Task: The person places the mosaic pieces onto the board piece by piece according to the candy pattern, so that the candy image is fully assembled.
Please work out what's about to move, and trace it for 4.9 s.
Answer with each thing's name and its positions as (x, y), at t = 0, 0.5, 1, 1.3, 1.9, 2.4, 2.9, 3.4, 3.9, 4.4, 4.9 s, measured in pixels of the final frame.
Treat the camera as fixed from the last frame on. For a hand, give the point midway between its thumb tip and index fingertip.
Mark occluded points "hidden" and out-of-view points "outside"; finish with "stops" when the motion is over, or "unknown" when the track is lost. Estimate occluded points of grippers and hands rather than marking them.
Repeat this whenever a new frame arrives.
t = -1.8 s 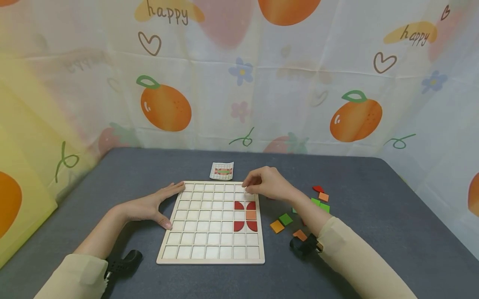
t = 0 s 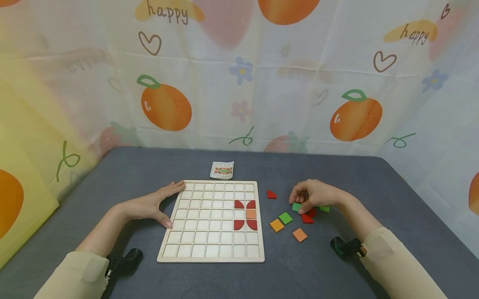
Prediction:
teal green square tile: (297, 208) (297, 207) (296, 205) (296, 204) (277, 198) (245, 202) (238, 210) (239, 213) stops
right hand: (289, 208) (289, 208) (289, 208) (288, 207) (270, 198) (240, 199) (231, 207) (233, 211) (232, 212) (239, 195) (271, 190)

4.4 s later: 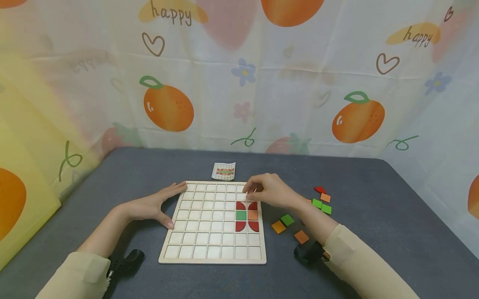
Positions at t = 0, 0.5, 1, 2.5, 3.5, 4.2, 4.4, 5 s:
lime green square tile: (317, 203) (317, 203) (317, 203) (314, 196) (288, 191) (258, 193) (248, 194) (231, 210)
right hand: (241, 196) (272, 191) (300, 195) (306, 195) (282, 188) (253, 191) (243, 192) (226, 205)

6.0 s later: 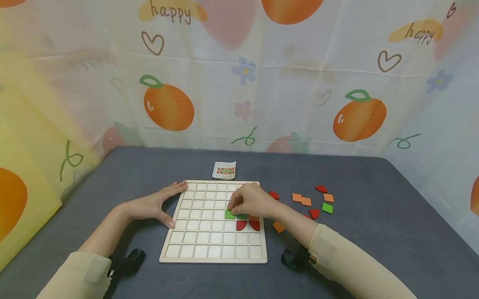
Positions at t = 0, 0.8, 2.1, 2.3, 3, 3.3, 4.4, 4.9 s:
lime green square tile: (288, 219) (288, 219) (288, 219) (288, 219) (285, 211) (282, 208) (245, 200) (220, 197)
right hand: (225, 211) (252, 188) (281, 217) (281, 218) (279, 211) (277, 209) (238, 197) (215, 193)

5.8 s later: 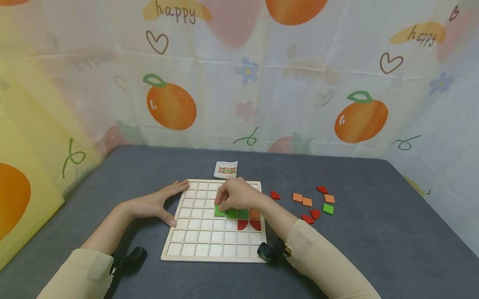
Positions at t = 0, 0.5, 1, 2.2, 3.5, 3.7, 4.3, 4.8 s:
lime green square tile: (329, 208) (329, 208) (329, 208) (329, 208) (330, 207) (330, 208) (326, 206) (312, 203)
right hand: (214, 208) (214, 210) (212, 203) (302, 192) (325, 208) (325, 208) (322, 205) (305, 202)

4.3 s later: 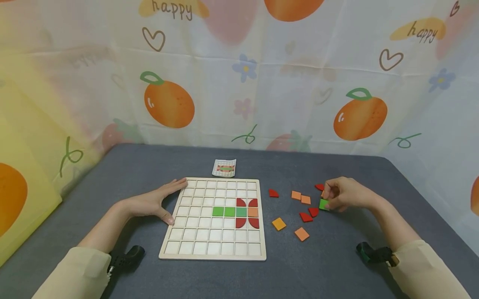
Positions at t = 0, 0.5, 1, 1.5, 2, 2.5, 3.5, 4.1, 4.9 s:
lime green square tile: (324, 204) (310, 201) (289, 202) (265, 197) (228, 193) (208, 204) (206, 212) stops
right hand: (320, 204) (303, 201) (282, 201) (258, 195) (223, 191) (202, 199) (201, 208) (210, 192) (255, 182)

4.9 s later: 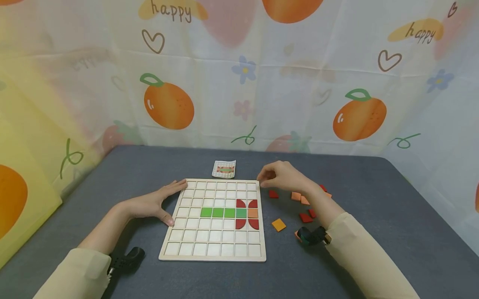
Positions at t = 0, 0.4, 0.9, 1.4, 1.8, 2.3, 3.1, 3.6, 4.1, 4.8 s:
orange square tile: (296, 196) (296, 196) (296, 196) (296, 196) (295, 195) (294, 191) (267, 191) (246, 198) (231, 210) (229, 223)
right hand: (255, 183) (279, 185) (286, 194) (288, 195) (289, 195) (287, 188) (260, 188) (240, 194) (225, 208) (223, 220)

